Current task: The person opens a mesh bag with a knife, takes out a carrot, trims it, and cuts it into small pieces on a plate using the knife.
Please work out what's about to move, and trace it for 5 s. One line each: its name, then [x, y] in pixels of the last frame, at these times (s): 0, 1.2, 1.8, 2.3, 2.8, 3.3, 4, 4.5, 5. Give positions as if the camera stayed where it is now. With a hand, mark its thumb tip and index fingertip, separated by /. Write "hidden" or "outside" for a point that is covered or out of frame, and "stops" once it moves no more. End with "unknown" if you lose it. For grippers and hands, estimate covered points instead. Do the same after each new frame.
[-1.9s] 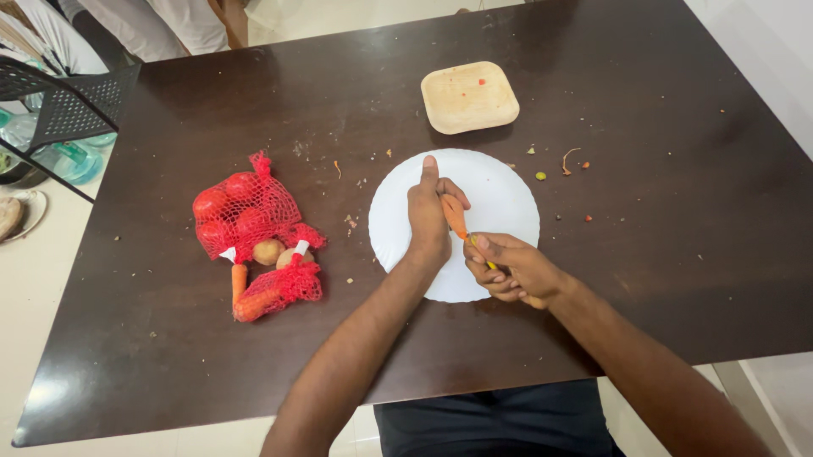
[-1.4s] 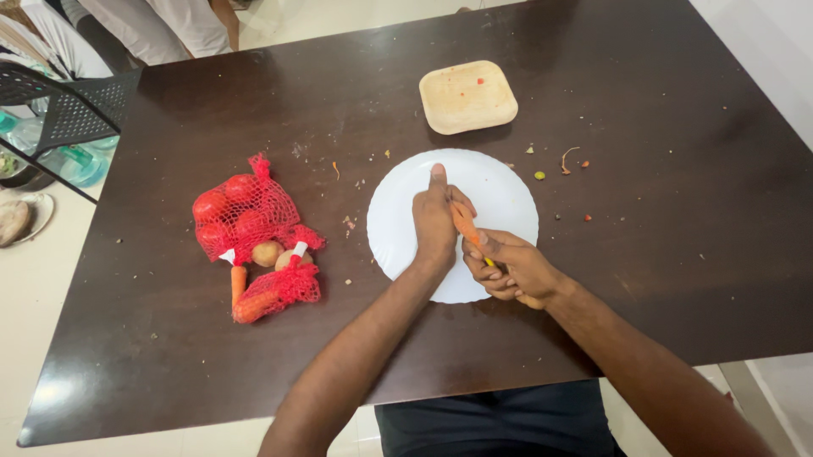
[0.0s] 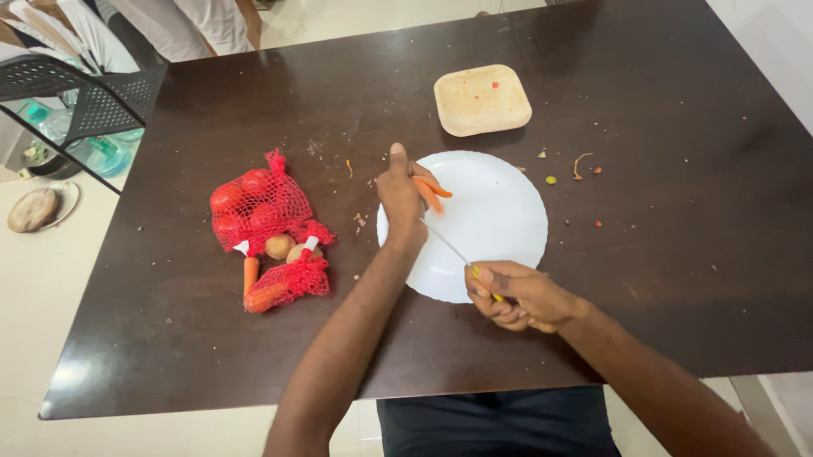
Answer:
yellow-handled knife: [465, 260] [513, 199] [508, 200] [498, 204] [514, 187] [500, 197] [494, 221] [473, 228] [469, 227]
carrot: [434, 189] [476, 199] [479, 197] [472, 204] [443, 199] [434, 212] stops
lengthwise carrot half: [427, 196] [469, 210] [358, 248] [348, 260] stops
left hand: [393, 146]/[429, 185] [471, 188]/[467, 172] [357, 229]/[356, 208] [423, 221]/[422, 202] [449, 198]/[454, 183] [448, 217]/[449, 212] [454, 216]/[457, 207] stops
right hand: [486, 264]/[490, 295] [490, 230]/[483, 224] [493, 222]/[481, 226] [481, 229]/[473, 233] [494, 219]/[489, 219] [507, 218]/[502, 206] [500, 250]/[507, 228] [481, 269]/[481, 243] [477, 270]/[479, 249]

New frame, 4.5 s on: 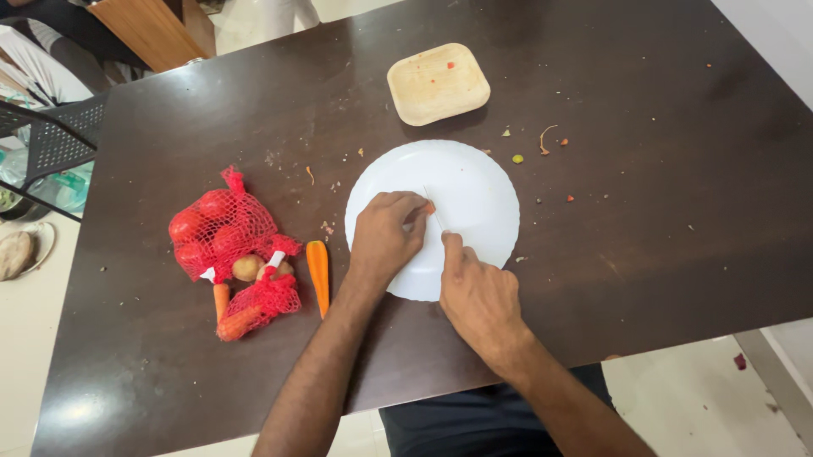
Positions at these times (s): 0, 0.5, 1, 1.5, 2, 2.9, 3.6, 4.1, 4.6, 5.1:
yellow-handled knife: [442, 226] [439, 226] [439, 227] [444, 240] [454, 249] [456, 247] [441, 241] [441, 246] [449, 240] [439, 240]
carrot: [399, 216] [400, 218] [395, 219] [394, 220] [376, 217] [384, 224] stops
left hand: [422, 215]/[428, 208] [418, 216]/[429, 208] [422, 216]/[424, 207] [425, 213]/[424, 207] [402, 213]/[407, 205] [417, 223]/[419, 211] stops
right hand: [456, 267]/[453, 240] [452, 268]/[452, 247] [455, 268]/[454, 250] [464, 289]/[461, 264] [472, 286]/[473, 261] [468, 277]/[472, 259] [457, 281]/[455, 255] [457, 289]/[457, 265] [461, 277]/[464, 256] [456, 283]/[453, 254]

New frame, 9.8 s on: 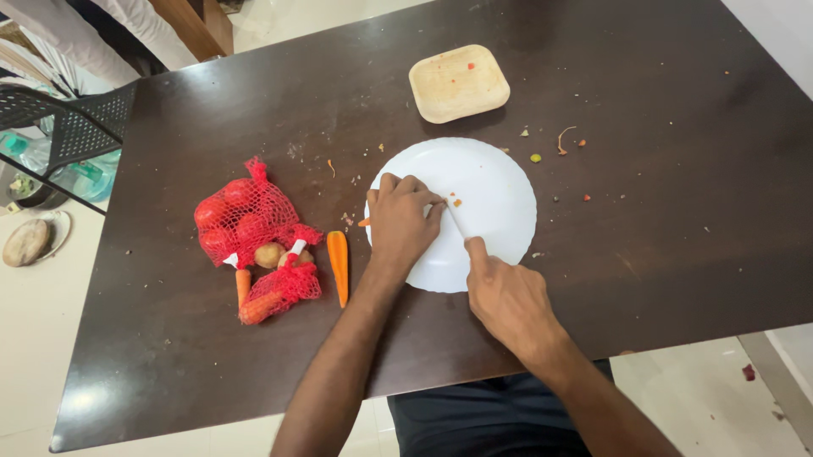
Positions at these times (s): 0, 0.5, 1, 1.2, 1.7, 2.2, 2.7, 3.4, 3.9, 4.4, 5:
yellow-handled knife: [461, 231] [467, 237] [468, 231] [467, 231] [448, 227] [439, 218] [449, 243] [475, 243] [460, 229] [451, 230] [464, 231]
left hand: [442, 208]/[443, 203] [432, 203]/[432, 198] [414, 209]/[410, 197] [418, 214]/[420, 195] [425, 211]/[427, 198] [426, 211]/[428, 198] [422, 208]/[420, 198] [431, 205]/[438, 195] [434, 210]/[434, 200] [429, 209]/[431, 201] [427, 208]/[428, 199]
right hand: [479, 270]/[479, 249] [481, 273]/[482, 251] [483, 263]/[483, 240] [483, 261]/[485, 242] [462, 270]/[462, 244] [452, 256]/[453, 236] [470, 289]/[469, 268] [485, 272]/[491, 253] [472, 264]/[476, 243] [464, 270]/[464, 243] [479, 270]/[480, 247]

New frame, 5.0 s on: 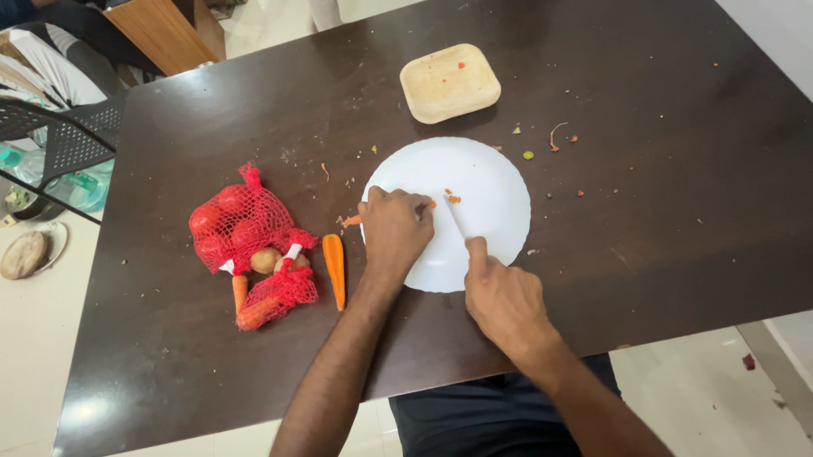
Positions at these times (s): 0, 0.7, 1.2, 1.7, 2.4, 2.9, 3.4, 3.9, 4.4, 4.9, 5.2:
yellow-handled knife: [462, 232] [450, 236] [445, 234] [461, 233] [446, 238] [443, 240] [451, 234] [446, 237] [446, 237] [457, 243] [456, 236]
right hand: [478, 271]/[479, 248] [465, 273]/[464, 249] [463, 275]/[462, 256] [472, 265]/[478, 248] [463, 279]/[461, 251] [457, 280]/[460, 260] [466, 268]/[469, 249] [461, 272]/[461, 249] [461, 274]/[464, 257] [474, 282]/[475, 264] [471, 267]/[474, 248]

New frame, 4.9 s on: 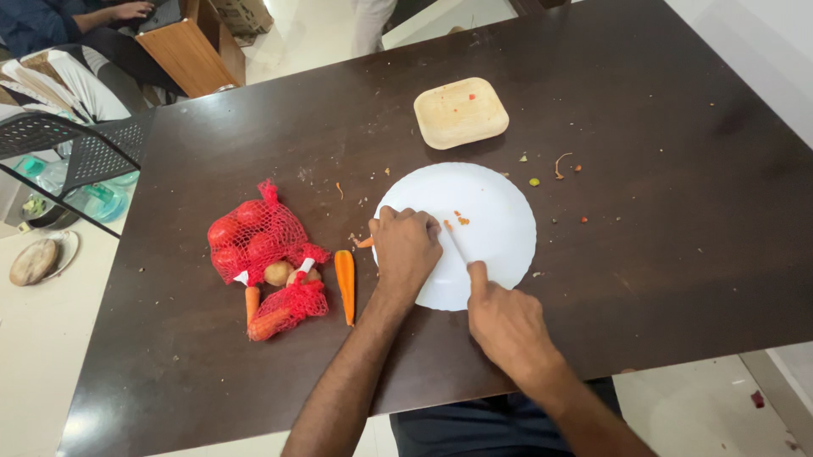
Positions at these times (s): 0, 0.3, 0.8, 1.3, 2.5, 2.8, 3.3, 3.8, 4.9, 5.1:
left hand: [432, 227]/[431, 226] [427, 233]/[432, 227] [426, 231]/[430, 227] [426, 232]/[431, 229] [433, 228]/[432, 227] [427, 230]/[431, 223] [408, 233]/[400, 214] [426, 233]/[426, 220] [428, 228]/[432, 197] [423, 226]/[417, 207]
right hand: [479, 295]/[480, 278] [477, 281]/[480, 263] [470, 284]/[470, 265] [469, 288]/[470, 270] [476, 284]/[481, 268] [484, 280]/[489, 263] [468, 279]/[473, 265] [477, 278]/[476, 259] [492, 275]/[487, 256] [485, 277]/[488, 256]

